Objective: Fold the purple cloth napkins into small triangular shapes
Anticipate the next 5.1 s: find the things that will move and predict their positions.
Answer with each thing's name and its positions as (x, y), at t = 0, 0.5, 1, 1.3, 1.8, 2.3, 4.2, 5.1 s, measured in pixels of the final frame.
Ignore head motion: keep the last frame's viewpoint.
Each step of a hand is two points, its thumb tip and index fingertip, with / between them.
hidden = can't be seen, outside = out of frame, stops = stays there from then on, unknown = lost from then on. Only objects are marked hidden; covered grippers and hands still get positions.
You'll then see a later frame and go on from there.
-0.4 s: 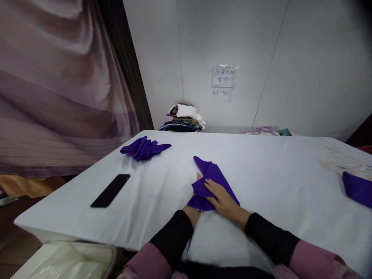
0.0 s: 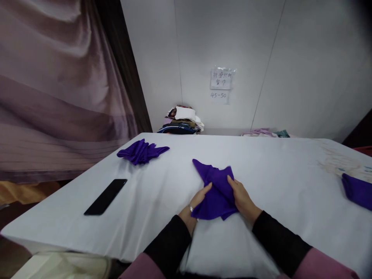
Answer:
purple cloth napkin: (215, 192) (228, 174) (218, 200) (214, 200) (210, 204) (211, 198) (207, 179) (205, 182)
left hand: (213, 183)/(221, 189) (187, 174)/(188, 178) (181, 184)/(180, 192) (181, 186)/(180, 192) (180, 186)/(178, 193) (176, 185)/(176, 190) (167, 168)/(166, 169) (163, 185)/(158, 180)
right hand: (228, 177)/(220, 177) (281, 162)/(276, 160) unknown

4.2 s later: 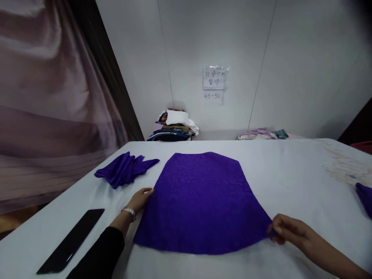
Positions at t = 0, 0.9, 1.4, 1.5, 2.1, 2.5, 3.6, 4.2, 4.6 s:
purple cloth napkin: (203, 201) (202, 206) (202, 206) (202, 206) (202, 206) (201, 202) (193, 210) (203, 205) (199, 204)
left hand: (155, 190)/(155, 191) (149, 216)/(144, 207) (149, 215)/(144, 208) (149, 215)/(144, 208) (147, 216)/(145, 208) (147, 216)/(144, 208) (148, 217)/(146, 208) stops
right hand: (274, 227)/(277, 237) (195, 205)/(190, 192) (242, 166)/(243, 160) (221, 171)/(221, 163) (234, 160)/(235, 160) (229, 161)/(229, 162) (211, 175)/(210, 177) (235, 161)/(235, 160) (228, 156)/(227, 156)

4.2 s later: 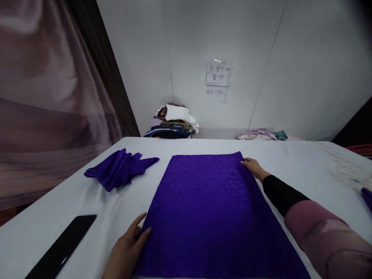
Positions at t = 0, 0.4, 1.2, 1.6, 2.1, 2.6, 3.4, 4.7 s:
purple cloth napkin: (210, 211) (209, 211) (231, 247) (227, 161) (261, 184) (234, 225) (205, 194) (202, 192)
left hand: (151, 226)/(148, 213) (150, 225)/(147, 213) (186, 217)/(193, 217) (180, 114)/(181, 114) (179, 169)/(185, 168) (159, 247)/(174, 240) (157, 226)/(156, 226) (148, 214)/(146, 222)
right hand: (240, 162)/(240, 161) (235, 156)/(234, 157) (306, 258)/(299, 264) (280, 106)/(280, 108) (359, 209)/(332, 200) unknown

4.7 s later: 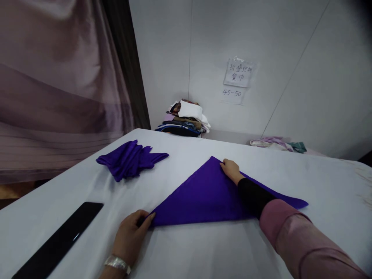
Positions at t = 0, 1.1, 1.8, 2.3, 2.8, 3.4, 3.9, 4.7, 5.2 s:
purple cloth napkin: (210, 197) (210, 189) (210, 189) (216, 193) (220, 195) (234, 221) (234, 227) (229, 226) (229, 226)
right hand: (221, 163)/(223, 165) (242, 230)/(234, 203) (287, 212)/(282, 197) (291, 217)/(283, 199) (302, 213)/(289, 201) (280, 213)/(266, 201) (206, 211)/(193, 214) (199, 203)/(200, 208) (199, 210)/(194, 212)

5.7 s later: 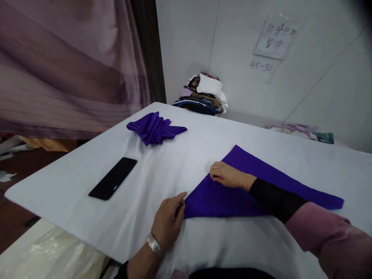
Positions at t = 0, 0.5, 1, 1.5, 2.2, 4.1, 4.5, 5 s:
purple cloth napkin: (239, 192) (238, 191) (239, 185) (243, 184) (243, 184) (225, 177) (227, 181) (229, 181)
left hand: (183, 205)/(187, 193) (182, 204)/(187, 193) (180, 204)/(187, 194) (179, 204)/(187, 194) (218, 238)/(218, 208) (203, 211)/(197, 188) (207, 204)/(200, 186) (206, 205)/(200, 186)
right hand: (214, 178)/(214, 182) (209, 174)/(208, 177) (207, 173)/(206, 170) (207, 231)/(199, 200) (201, 229)/(194, 202) (316, 192)/(317, 187) (323, 194)/(320, 192) (327, 195)/(326, 200)

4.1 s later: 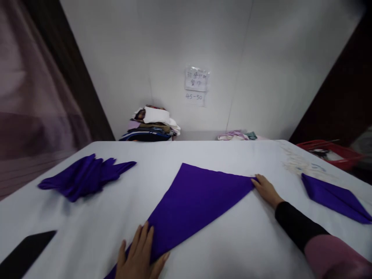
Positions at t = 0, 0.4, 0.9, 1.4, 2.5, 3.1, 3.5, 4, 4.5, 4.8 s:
left hand: (162, 256)/(153, 230) (164, 245)/(156, 225) (164, 246)/(156, 226) (154, 239)/(150, 223) (162, 215)/(162, 201) (182, 229)/(177, 206) (181, 229)/(176, 206) (184, 228)/(179, 208) (185, 230)/(180, 208) (185, 231)/(180, 208)
right hand: (252, 181)/(252, 176) (256, 180)/(255, 179) (257, 180)/(259, 184) (259, 181)/(261, 184) (222, 190)/(220, 179) (221, 206)/(220, 190) (246, 190)/(248, 180) (256, 183)/(258, 176) (197, 199)/(193, 183) (191, 180)/(190, 170)

